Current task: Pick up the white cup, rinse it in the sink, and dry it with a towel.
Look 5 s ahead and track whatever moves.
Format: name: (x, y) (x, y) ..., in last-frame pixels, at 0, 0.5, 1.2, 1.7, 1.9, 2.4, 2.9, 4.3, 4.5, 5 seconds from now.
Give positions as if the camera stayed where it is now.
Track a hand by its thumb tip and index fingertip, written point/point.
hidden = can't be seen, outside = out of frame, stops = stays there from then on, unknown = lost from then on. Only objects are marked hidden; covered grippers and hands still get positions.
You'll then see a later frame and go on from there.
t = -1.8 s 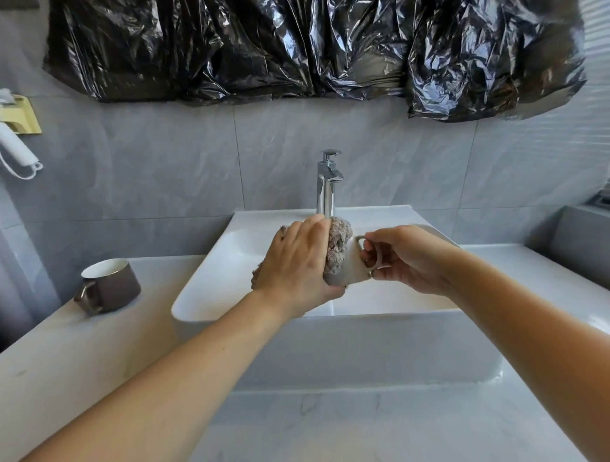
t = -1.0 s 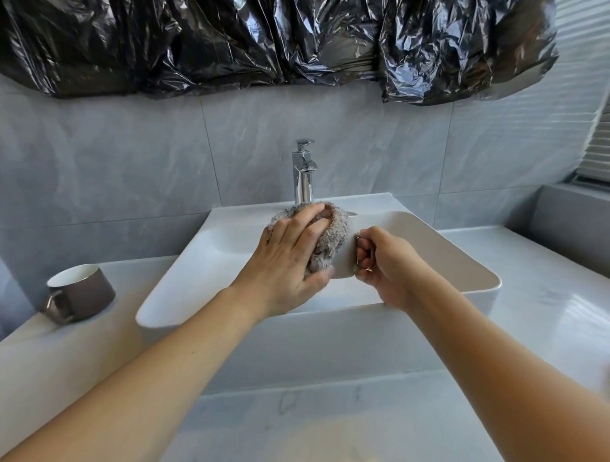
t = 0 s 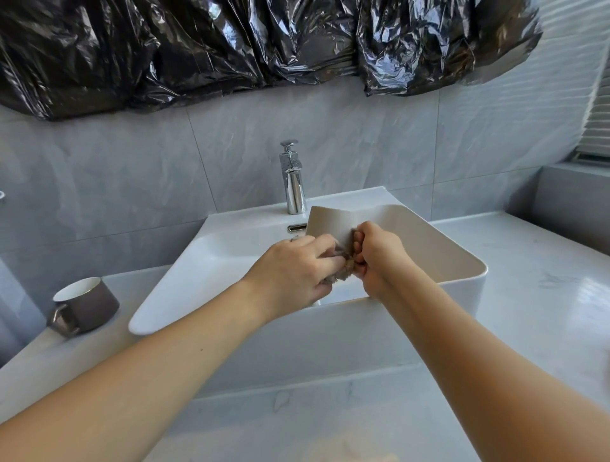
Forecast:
white mug: (333, 234) (337, 254) (360, 239) (383, 223) (378, 227) (372, 231) (364, 236) (342, 236) (325, 236) (308, 256)
gray fluffy towel: (341, 267) (339, 233) (353, 219) (344, 214) (357, 235) (367, 257) (351, 249) (278, 272) (257, 269) (271, 273)
left hand: (323, 273)/(331, 268) (329, 251)/(327, 242) (341, 237)/(350, 216) (336, 226)/(346, 200) (353, 249)/(371, 223) (352, 275)/(373, 257) (338, 266)/(359, 246) (268, 233)/(285, 232) (254, 223)/(251, 232) (297, 220)/(324, 214)
right hand: (356, 235)/(359, 240) (352, 240)/(350, 243) (381, 228)/(384, 233) (411, 219)/(416, 225) (400, 217)/(404, 225) (397, 222)/(407, 227) (391, 230)/(411, 231) (367, 224)/(382, 238) (343, 233)/(361, 250) (315, 272)/(323, 274)

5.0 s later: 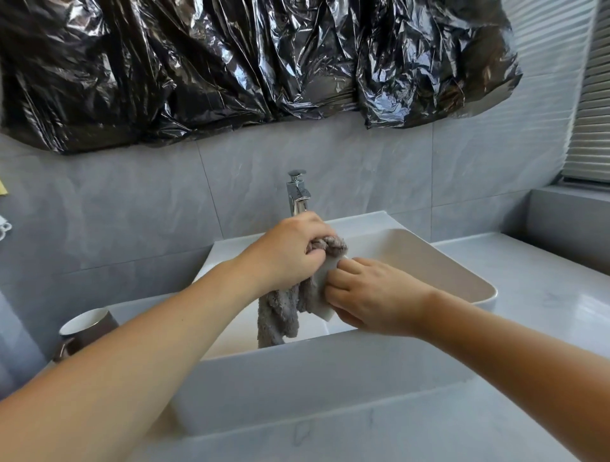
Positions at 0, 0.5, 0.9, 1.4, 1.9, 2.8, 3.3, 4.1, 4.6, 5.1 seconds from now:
white mug: (325, 284) (315, 285) (317, 278) (341, 283) (346, 285) (352, 265) (374, 266) (368, 270) (378, 266) (374, 268)
gray fluffy towel: (290, 301) (280, 305) (287, 311) (328, 297) (331, 322) (360, 308) (344, 326) (342, 305) (345, 308) (345, 309)
left hand: (314, 249)/(339, 243) (310, 275)/(318, 254) (307, 268)/(304, 246) (331, 271)/(330, 250) (331, 285)/(340, 280) (345, 307)/(366, 307) (363, 281)/(383, 272) (342, 250)/(345, 234) (351, 272)/(357, 266) (351, 271)/(364, 246)
right hand: (333, 299)/(340, 301) (335, 294)/(330, 300) (331, 270)/(341, 261) (344, 267)/(350, 275) (353, 269)/(358, 274) (380, 265)/(390, 267) (401, 258)/(408, 258) (400, 263)/(413, 261) (403, 255)/(422, 257) (393, 251)/(417, 257)

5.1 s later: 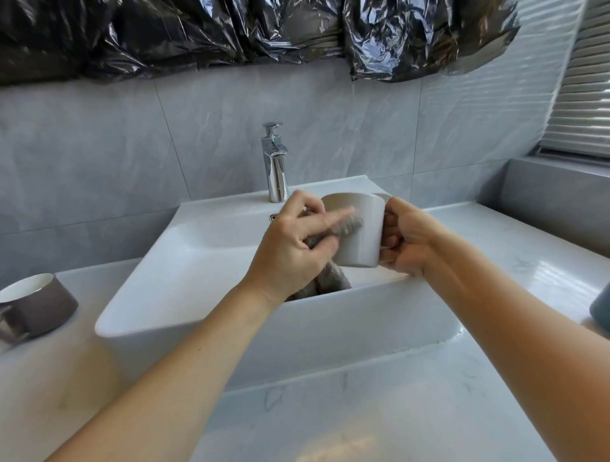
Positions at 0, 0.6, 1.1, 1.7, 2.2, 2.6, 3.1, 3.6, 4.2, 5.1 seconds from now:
white mug: (354, 230) (361, 221) (353, 229) (336, 218) (349, 219) (338, 210) (328, 204) (323, 206) (320, 205) (422, 324)
gray fluffy towel: (322, 271) (315, 266) (309, 265) (297, 267) (297, 267) (303, 259) (307, 261) (300, 261) (296, 270) (272, 423)
left hand: (330, 230)/(345, 203) (319, 223)/(330, 218) (312, 216)/(320, 202) (292, 227)/(294, 214) (288, 226)/(293, 212) (296, 213)/(293, 208) (295, 220)/(295, 216) (278, 216)/(277, 217) (288, 230)/(286, 231) (261, 454)/(263, 449)
right hand: (375, 212)/(401, 218) (382, 204)/(407, 218) (371, 204)/(397, 220) (358, 215)/(370, 237) (383, 207)/(392, 214) (360, 230)/(383, 234) (347, 230)/(366, 235) (345, 231)/(368, 236) (346, 227)/(366, 235) (444, 295)/(503, 318)

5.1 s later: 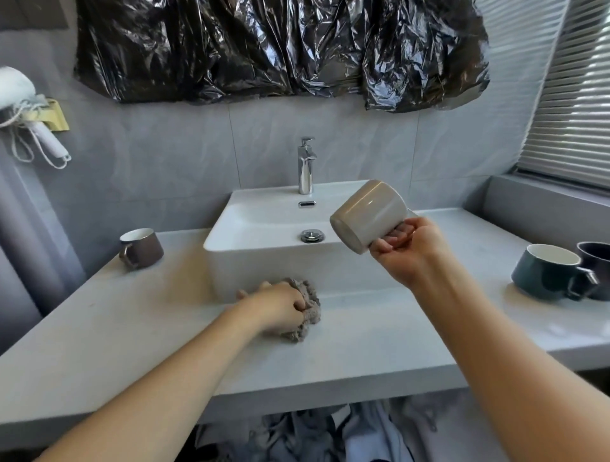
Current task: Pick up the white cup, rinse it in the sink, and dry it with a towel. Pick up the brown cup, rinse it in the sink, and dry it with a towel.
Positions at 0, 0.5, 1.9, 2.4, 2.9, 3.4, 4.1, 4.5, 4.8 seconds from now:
white mug: (369, 216) (443, 254) (489, 274) stops
gray fluffy towel: (299, 311) (287, 303) stops
brown mug with white interior: (140, 249) (140, 249) (140, 249) (140, 249) (142, 240) (215, 163) (262, 206) (302, 201) (324, 189)
left hand: (296, 312)/(295, 316) (457, 262)/(441, 239) (288, 207)/(287, 196) (122, 236)/(111, 228) (125, 241)/(132, 230) (198, 157)/(209, 151) (282, 200)/(269, 193) (297, 192)/(297, 184) (315, 178)/(315, 176)
right hand: (394, 230)/(414, 235) (482, 256)/(480, 258) (324, 222)/(328, 199) (162, 221)/(162, 213) (150, 246)/(154, 239) (214, 162)/(223, 163) (280, 209)/(258, 214) (314, 198)/(303, 202) (332, 186)/(325, 187)

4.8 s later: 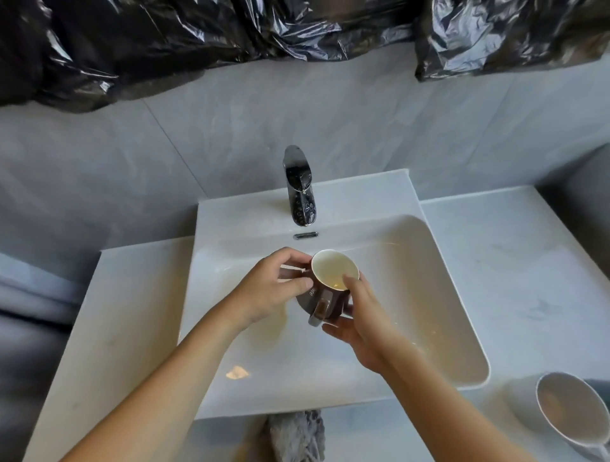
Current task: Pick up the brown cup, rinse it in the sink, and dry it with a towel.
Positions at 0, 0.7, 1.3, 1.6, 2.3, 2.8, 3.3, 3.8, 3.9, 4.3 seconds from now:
brown mug with white interior: (329, 285) (312, 262) (311, 264) (312, 266) (327, 267) (313, 261) (315, 251) (316, 262) stops
left hand: (314, 281)/(314, 261) (294, 182)/(295, 153) (293, 176)/(298, 147) (292, 175)/(297, 147) (305, 278)/(315, 280) (302, 284)/(311, 273) (328, 267)/(329, 269) (295, 275)/(307, 279) (290, 275)/(302, 280) (312, 280)/(313, 286)
right hand: (342, 275)/(330, 269) (327, 252)/(314, 245) (325, 251)/(312, 245) (326, 251)/(312, 245) (332, 255)/(335, 239) (314, 244)/(312, 255) (321, 236)/(318, 244) (319, 243)/(310, 259) (315, 241)/(308, 261) (315, 243)/(321, 263)

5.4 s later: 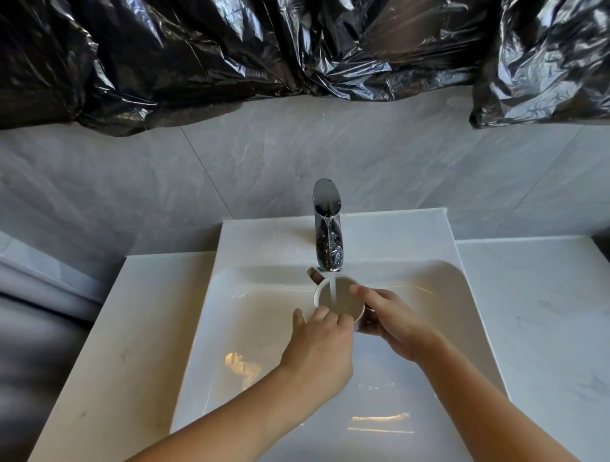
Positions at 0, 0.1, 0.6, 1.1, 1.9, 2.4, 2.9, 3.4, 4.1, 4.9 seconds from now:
brown mug with white interior: (339, 301) (336, 302) (334, 304) (333, 304) (341, 317) (342, 324) (339, 323) (354, 320) (341, 308) (342, 311)
left hand: (332, 338)/(342, 324) (339, 330)/(348, 325) (340, 330)/(348, 326) (347, 332)/(350, 331) (343, 326)/(331, 337) (337, 323)/(342, 329) (338, 330)/(343, 319) (355, 336)/(346, 289) (346, 332)/(327, 277) (344, 335)/(337, 280)
right hand: (347, 288)/(341, 305) (345, 288)/(341, 305) (342, 296)/(335, 313) (338, 288)/(330, 303) (348, 284)/(337, 289) (357, 287)/(353, 303) (349, 296)/(346, 308) (360, 281)/(364, 307) (355, 272)/(351, 290) (354, 274)/(339, 301)

